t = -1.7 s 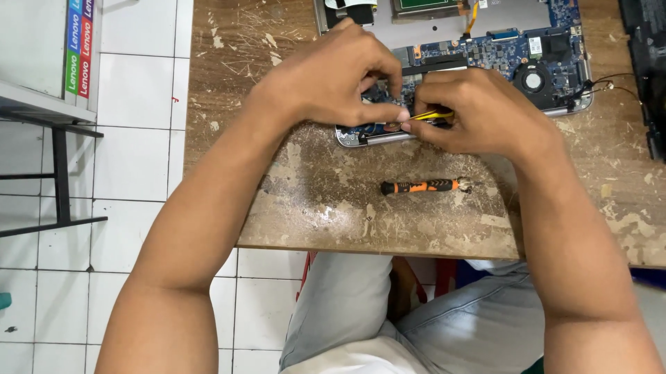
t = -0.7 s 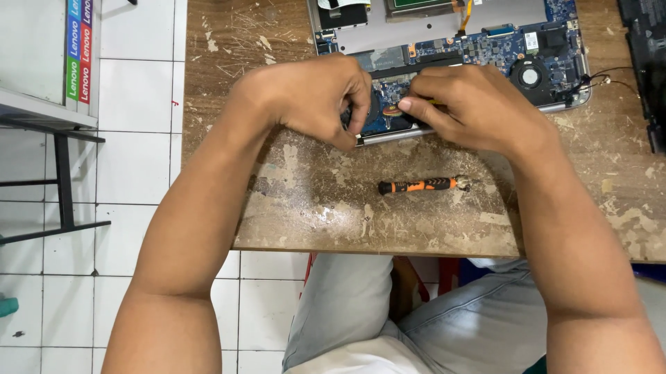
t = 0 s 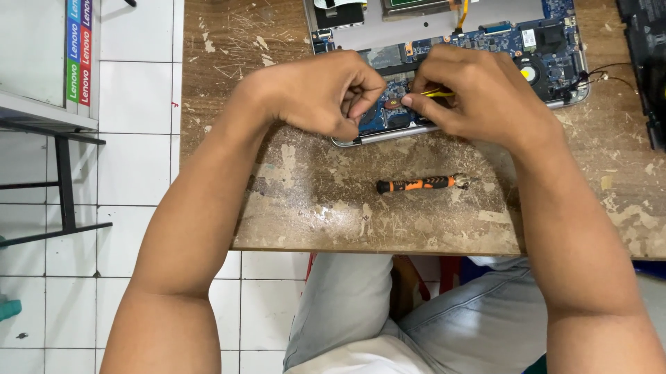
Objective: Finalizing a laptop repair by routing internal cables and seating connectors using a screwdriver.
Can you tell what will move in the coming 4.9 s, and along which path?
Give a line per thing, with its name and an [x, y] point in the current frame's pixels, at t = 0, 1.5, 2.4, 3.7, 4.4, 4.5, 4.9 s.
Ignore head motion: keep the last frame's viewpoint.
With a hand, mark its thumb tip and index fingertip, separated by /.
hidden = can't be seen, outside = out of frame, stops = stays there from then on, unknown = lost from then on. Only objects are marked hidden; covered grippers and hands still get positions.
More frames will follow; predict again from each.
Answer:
yellow and red handled small brush: [450, 93] [437, 95] [441, 84] [430, 46] [418, 51] [411, 62] [415, 54]
left hand: [349, 132]/[348, 117] [400, 91]/[373, 96] [392, 101]/[390, 89] [413, 114]/[388, 110] [411, 61]/[376, 75] [409, 59]/[376, 74] [406, 57]/[376, 74]
right hand: [408, 99]/[424, 92] [395, 107]/[413, 101] [400, 84]/[425, 84] [430, 36]/outside [417, 33]/outside [413, 41]/outside [415, 46]/outside

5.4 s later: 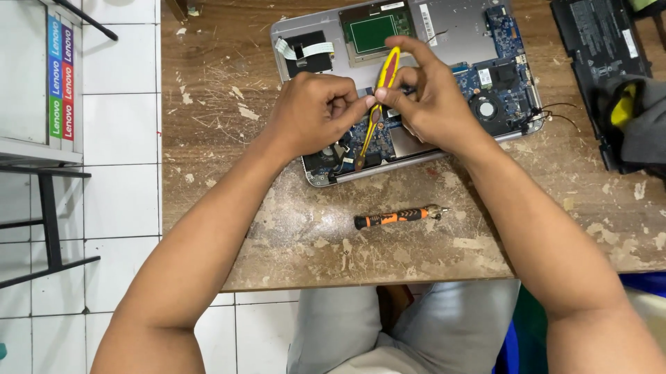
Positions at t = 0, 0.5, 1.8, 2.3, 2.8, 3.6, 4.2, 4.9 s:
right hand: [378, 94]/[386, 42] [381, 88]/[393, 33] [381, 90]/[393, 36] [384, 82]/[400, 33] [386, 81]/[405, 35] [381, 91]/[392, 35] [379, 90]/[392, 38] [379, 97]/[388, 43]

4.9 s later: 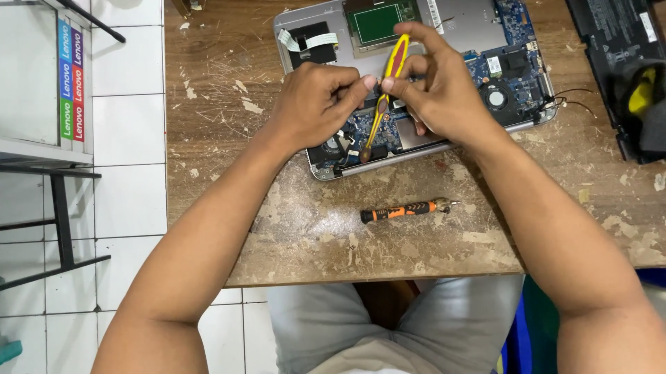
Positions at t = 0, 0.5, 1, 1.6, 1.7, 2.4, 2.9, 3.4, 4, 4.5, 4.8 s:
left hand: [375, 82]/[341, 112] [373, 83]/[342, 112] [374, 81]/[341, 112] [374, 85]/[345, 112] [375, 85]/[345, 113] [388, 98]/[366, 126] [384, 98]/[360, 125] [340, 60]/[336, 92] [319, 43]/[318, 77] [343, 51]/[335, 86] [353, 58]/[336, 95]
right hand: [384, 87]/[393, 32] [388, 82]/[398, 25] [386, 77]/[401, 24] [382, 84]/[393, 28] [382, 88]/[388, 33] [383, 95]/[388, 37] [390, 83]/[400, 28] [393, 76]/[410, 23] [388, 90]/[397, 34] [386, 86]/[400, 27] [388, 81]/[399, 22]

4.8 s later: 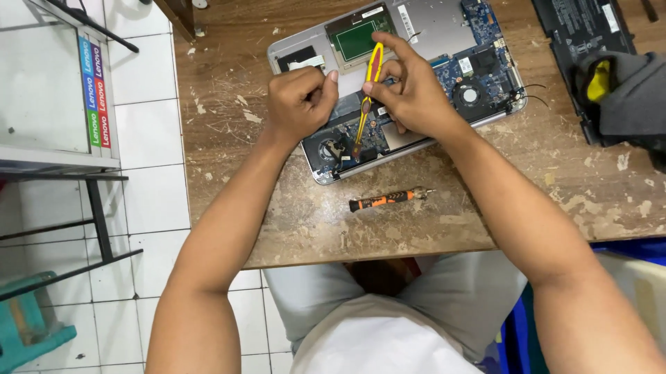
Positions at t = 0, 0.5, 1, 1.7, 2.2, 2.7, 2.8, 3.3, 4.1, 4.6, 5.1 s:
yellow and red handled small brush: [367, 100] [350, 99] [345, 96] [344, 99] [345, 95] [345, 108] [346, 96] [346, 107] [346, 96] stops
right hand: [365, 89]/[372, 36] [341, 94]/[331, 44] [333, 86]/[329, 41] [334, 92]/[326, 45] [334, 90]/[328, 41] [337, 98]/[323, 51] [336, 92]/[328, 42] [335, 95]/[325, 51] [334, 86]/[329, 42] [335, 89]/[327, 46] [337, 93]/[329, 48]

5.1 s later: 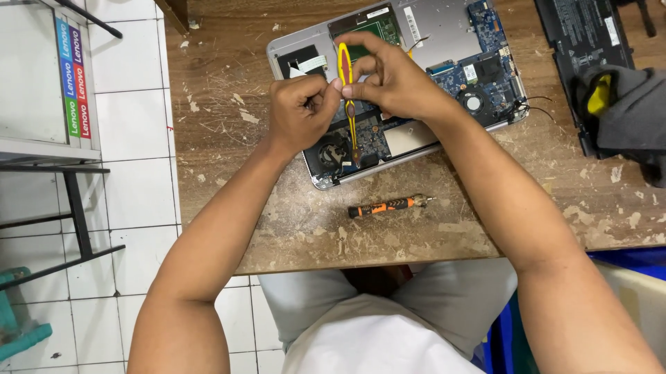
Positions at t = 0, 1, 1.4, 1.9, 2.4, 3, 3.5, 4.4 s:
yellow and red handled small brush: [349, 102] [349, 112] [346, 114] [347, 101] [346, 107] [345, 115] [347, 108] [350, 100]

